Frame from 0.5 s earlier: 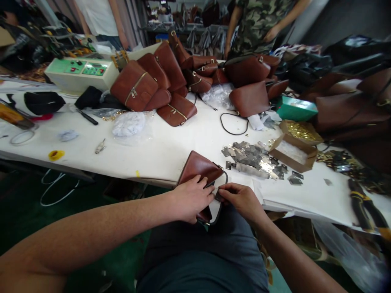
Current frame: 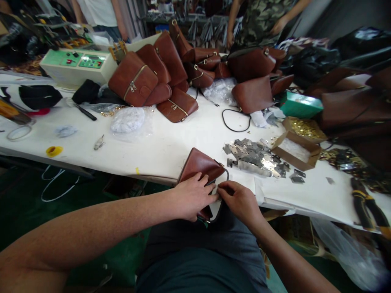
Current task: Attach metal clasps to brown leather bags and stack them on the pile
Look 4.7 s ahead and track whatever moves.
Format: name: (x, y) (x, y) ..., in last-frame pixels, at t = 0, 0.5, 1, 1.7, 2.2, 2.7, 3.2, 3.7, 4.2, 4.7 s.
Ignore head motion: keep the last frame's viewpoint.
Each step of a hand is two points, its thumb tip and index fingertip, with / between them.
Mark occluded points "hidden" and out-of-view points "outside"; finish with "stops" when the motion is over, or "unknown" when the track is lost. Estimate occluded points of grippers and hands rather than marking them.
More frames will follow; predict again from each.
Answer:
brown leather bag with white lining: (203, 179) (204, 178) (202, 178) (200, 177) (200, 174) (204, 178) (207, 216) (236, 224) (228, 221) (230, 220)
small metal clasp plate: (215, 190) (219, 193) (219, 193) hidden hidden (219, 195) (227, 200) (217, 206) (214, 192) (216, 192)
tape-wrapped hand tool: (254, 168) (250, 166) (248, 171) (229, 184) (227, 186) (251, 197) (248, 207) (231, 191) (239, 183) (240, 181)
left hand: (197, 217)/(218, 195) (198, 218)/(218, 195) (198, 218)/(216, 196) (199, 216)/(215, 197) (198, 217)/(213, 195) (198, 217)/(213, 196) (226, 256)/(220, 207) (217, 229)/(213, 211) (222, 212)/(213, 200) (221, 207)/(217, 199)
right hand: (220, 188)/(218, 187) (238, 170)/(239, 162) (265, 159)/(255, 155) (225, 173)/(225, 179) (234, 175)/(236, 190) (235, 186)/(236, 201) (232, 210)/(229, 201) (229, 204)/(222, 200) (243, 165)/(241, 179) (247, 167)/(244, 177)

